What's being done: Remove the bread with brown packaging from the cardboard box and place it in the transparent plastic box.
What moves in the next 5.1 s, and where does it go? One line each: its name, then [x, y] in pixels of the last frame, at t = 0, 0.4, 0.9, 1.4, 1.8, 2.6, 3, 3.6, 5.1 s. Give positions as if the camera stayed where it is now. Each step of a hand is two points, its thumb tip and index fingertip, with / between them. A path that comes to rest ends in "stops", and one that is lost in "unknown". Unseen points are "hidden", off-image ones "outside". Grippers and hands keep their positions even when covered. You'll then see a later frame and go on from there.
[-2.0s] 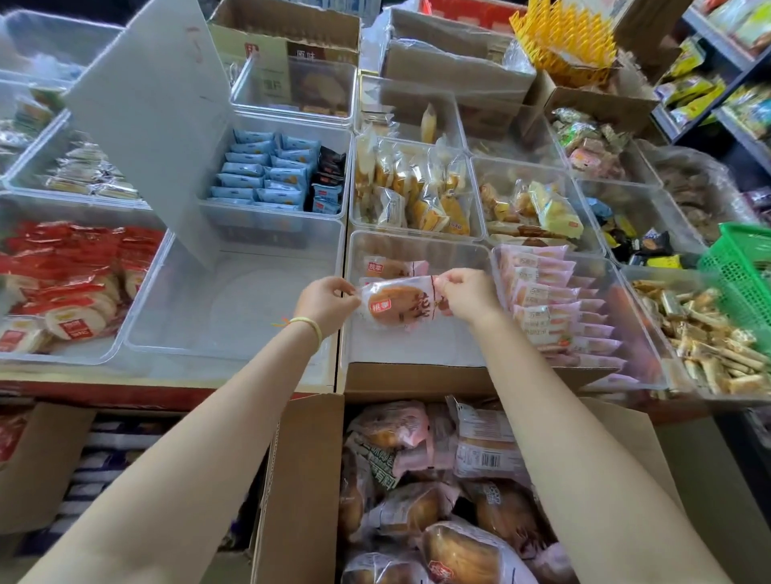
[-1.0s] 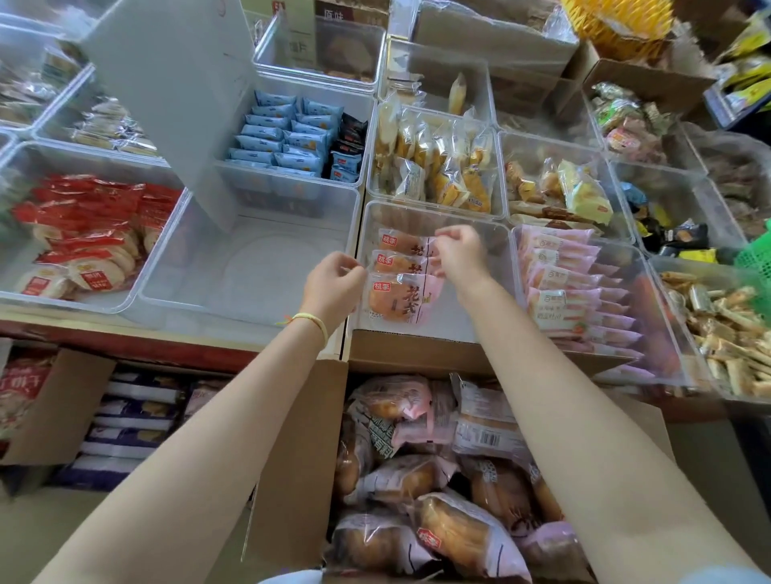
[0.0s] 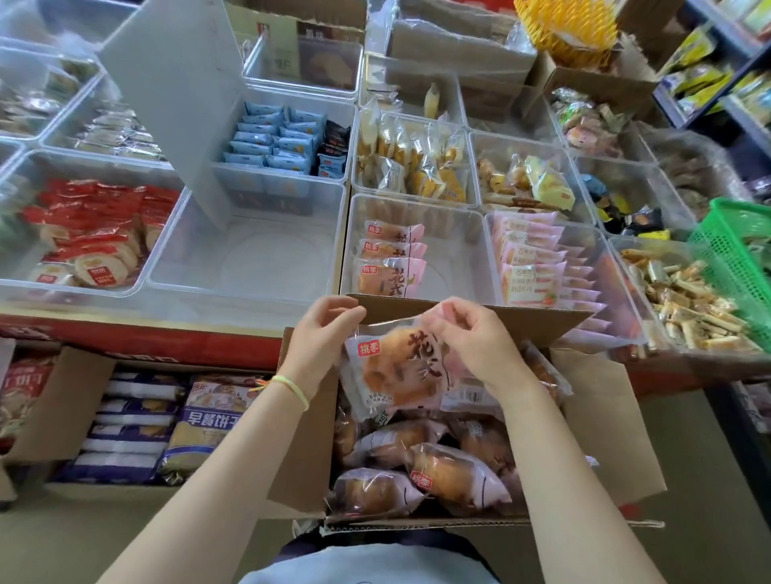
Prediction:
brown bun in pink-edged wrapper: [398, 365] [412, 298] [414, 224] [396, 278] [390, 296] stops
brown bun in pink-edged wrapper: [467, 388] [467, 388] [467, 388] [467, 388] [467, 388] [494, 377] [490, 379] [469, 305] [439, 222]
left hand: [362, 310]/[360, 306] [363, 257]/[378, 269] [356, 189]/[362, 192] [349, 257]/[350, 267] [342, 271]/[347, 278] [429, 330]/[420, 356] [411, 342]/[413, 361] [462, 297]/[462, 284] [444, 235]/[430, 199]
right hand: [423, 315]/[432, 332] [460, 236]/[451, 256] [479, 188]/[468, 194] [440, 261]/[429, 262] [421, 289]/[418, 286] [431, 354]/[442, 348] [449, 365]/[438, 368] [529, 235]/[504, 232] [440, 236]/[442, 196]

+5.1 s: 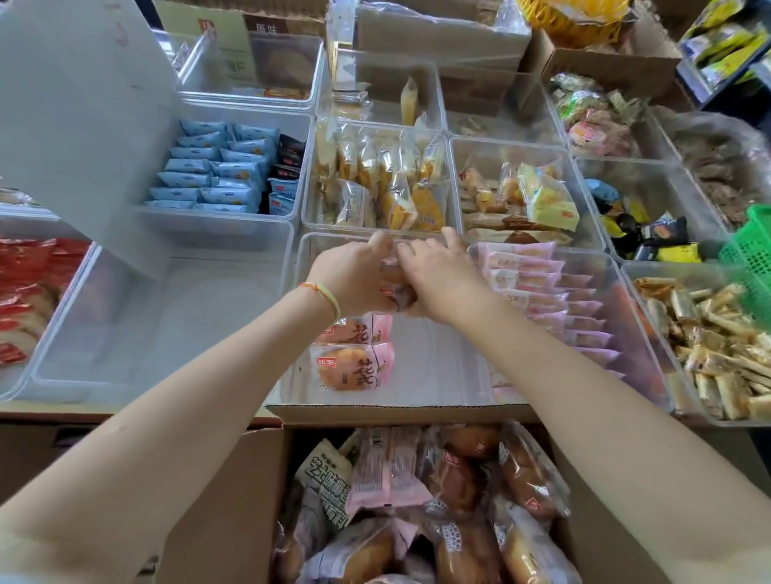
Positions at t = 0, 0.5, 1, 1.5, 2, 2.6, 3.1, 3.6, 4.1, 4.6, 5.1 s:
brown bun in pink-edged wrapper: [353, 366] [353, 365] [348, 358] [342, 377] [342, 377] [342, 377] [342, 377] [342, 377] [341, 354] [340, 355] [347, 354]
brown bun in pink-edged wrapper: [398, 279] [412, 277] [407, 280] [415, 280] stops
brown bun in pink-edged wrapper: outside outside outside outside outside [408, 563] [386, 449] [378, 345] [354, 379] [339, 384] [354, 383]
left hand: [403, 299]/[385, 250] [370, 370]/[378, 367] [360, 337]/[357, 338] [370, 321]/[378, 325] [375, 444]/[362, 481] [380, 536]/[389, 491] [378, 441]/[353, 401] [310, 334]/[318, 340] [325, 347]/[327, 337] [318, 349]/[320, 352] [350, 374]/[365, 346]
right hand: [400, 299]/[401, 246] [412, 294]/[422, 249] [429, 283]/[418, 249] [396, 288]/[394, 296] outside/[368, 555] [407, 536]/[373, 537] [381, 470]/[386, 416] [384, 385]/[380, 336] [369, 395]/[361, 354] [370, 383]/[356, 366] [377, 356]/[373, 358]

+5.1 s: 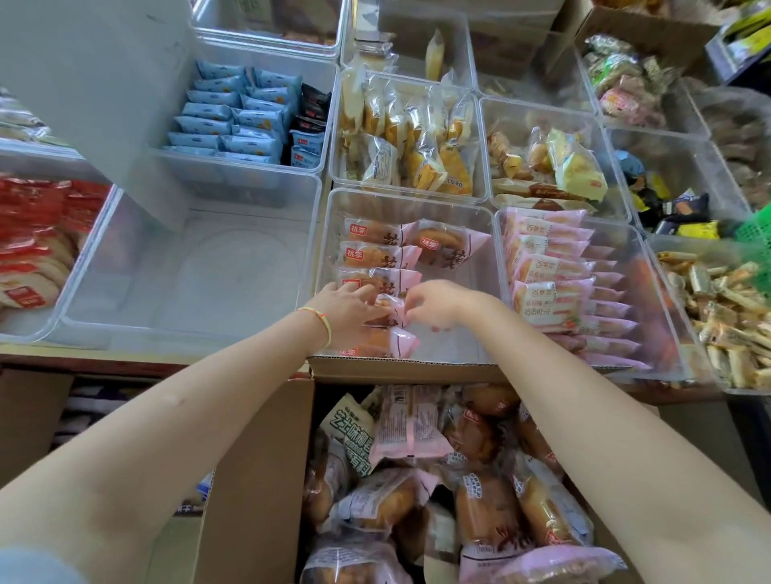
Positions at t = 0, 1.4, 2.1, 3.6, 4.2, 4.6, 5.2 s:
brown bun in pink-edged wrapper: [377, 312] [374, 330] hidden [393, 312] [375, 312] stops
brown bun in pink-edged wrapper: [379, 500] [375, 490] [444, 337] [440, 281] [448, 275] stops
brown bun in pink-edged wrapper: [410, 424] [410, 424] [410, 424] [410, 424] [400, 429] [400, 432] [453, 440]
left hand: [380, 331]/[393, 306] [373, 434]/[375, 444] [436, 354]/[417, 362] [411, 313]/[401, 328] [379, 445]/[386, 452] [365, 442]/[375, 444] [481, 441]/[462, 396]
right hand: [408, 315]/[402, 317] [373, 507]/[374, 486] [446, 367]/[445, 317] [427, 271]/[435, 279] [420, 462]/[417, 410] [414, 457]/[418, 423] [499, 377]/[466, 372]

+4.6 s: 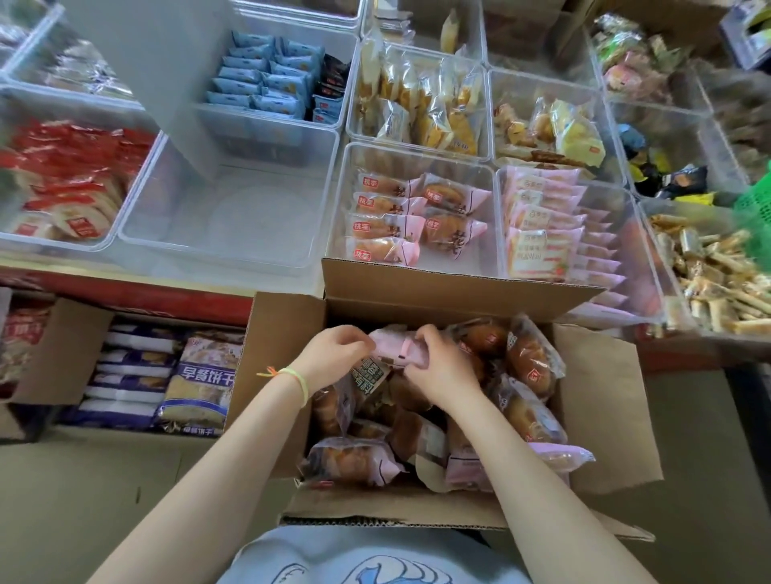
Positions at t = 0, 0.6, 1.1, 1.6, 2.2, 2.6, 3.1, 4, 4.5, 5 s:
brown bun in pink-edged wrapper: [381, 250] [381, 250] [381, 250] [381, 250] [396, 249] [396, 250] [384, 248] stops
brown bun in pink-edged wrapper: [399, 348] [441, 324] [513, 186] [471, 188] [436, 238] [437, 243] [441, 243] [448, 242] stops
brown bun in pink-edged wrapper: [333, 407] [333, 407] [333, 407] [333, 407] [333, 407] [333, 407] [333, 407] [356, 362] [403, 291] [501, 162]
left hand: [368, 345]/[376, 348] [459, 304]/[448, 281] [494, 223]/[482, 195] [474, 218]/[473, 164] [386, 258]/[384, 261] [387, 258]/[388, 260] [394, 212]/[392, 232] [324, 338]/[321, 338] [402, 271]/[392, 259] [400, 202]/[403, 210]
right hand: [410, 366]/[415, 341] [478, 264]/[454, 269] [586, 185]/[545, 170] [466, 218]/[467, 154] [448, 240]/[437, 220] [446, 254]/[438, 243] [424, 226]/[434, 250] [371, 359]/[361, 357] [431, 251]/[406, 249] [473, 165]/[512, 143]

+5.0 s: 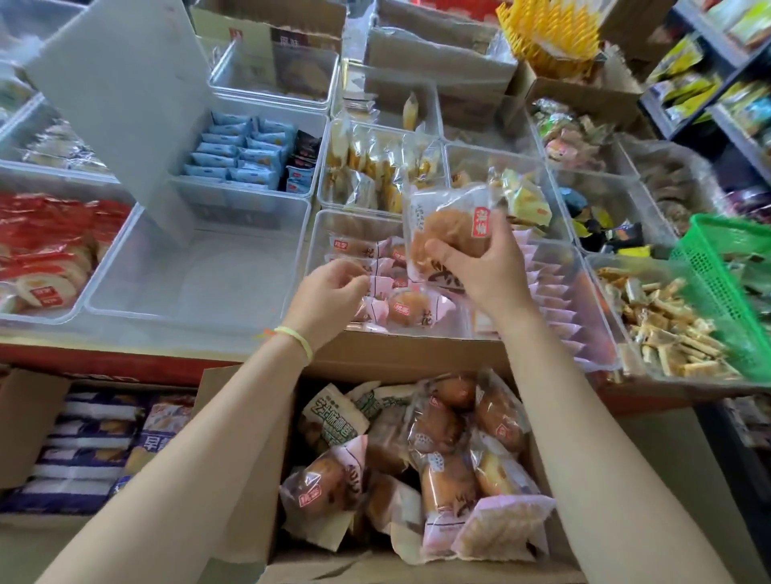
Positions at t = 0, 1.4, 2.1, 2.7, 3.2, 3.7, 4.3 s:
brown bun in pink-edged wrapper: [452, 237] [417, 326] [417, 326] [417, 326] [417, 326] [428, 325] [399, 308]
brown bun in pink-edged wrapper: [325, 482] [325, 482] [325, 480] [356, 441] [427, 375] [431, 257] [420, 323]
left hand: [364, 272]/[367, 279] [379, 280]/[386, 290] [322, 414]/[333, 418] [351, 383]/[353, 386] [413, 321]/[414, 318] [398, 326]/[401, 335] [370, 311]/[396, 309]
right hand: [426, 243]/[458, 223] [407, 285]/[415, 297] [350, 486]/[347, 441] [379, 413]/[403, 432] [402, 395]/[398, 350] [429, 285]/[437, 255] [426, 334]/[408, 312]

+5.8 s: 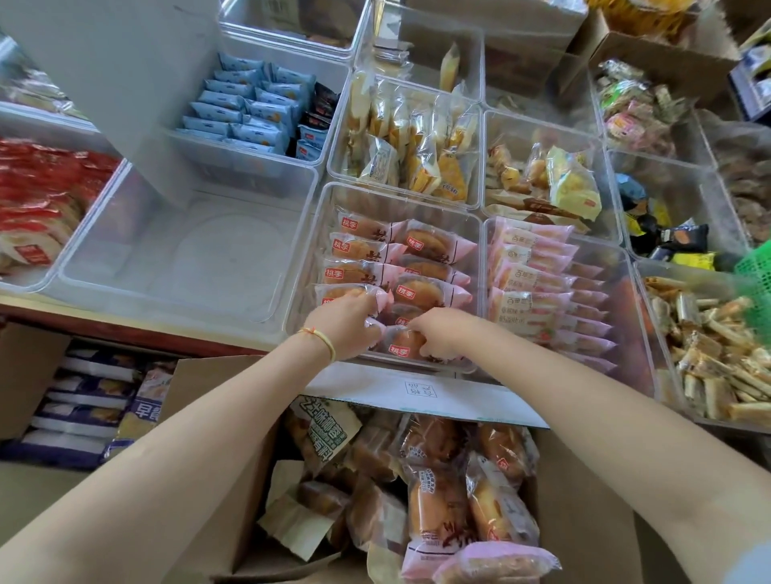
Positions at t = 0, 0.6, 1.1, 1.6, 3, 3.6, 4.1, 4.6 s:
brown bun in pink-edged wrapper: [402, 315] [402, 315] [432, 311] hidden [425, 318] stops
brown bun in pink-edged wrapper: [407, 342] [436, 347] [437, 348] [423, 344] stops
pink-wrapped sandwich cake: [495, 564] [495, 564] [495, 564] [495, 564] [495, 564] [495, 564] [489, 580] [436, 477]
left hand: [375, 321]/[375, 312] [420, 340]/[427, 330] [424, 342]/[426, 334] [422, 341]/[424, 304] [390, 267]/[389, 240] [403, 401]/[398, 420] [454, 467]/[455, 473] [461, 478]/[441, 460]
right hand: [423, 349]/[414, 340] [465, 332]/[453, 315] [478, 297]/[466, 296] [435, 352]/[433, 301] [393, 258]/[403, 240] [385, 486]/[388, 492] outside/[461, 550] [483, 437]/[483, 440]

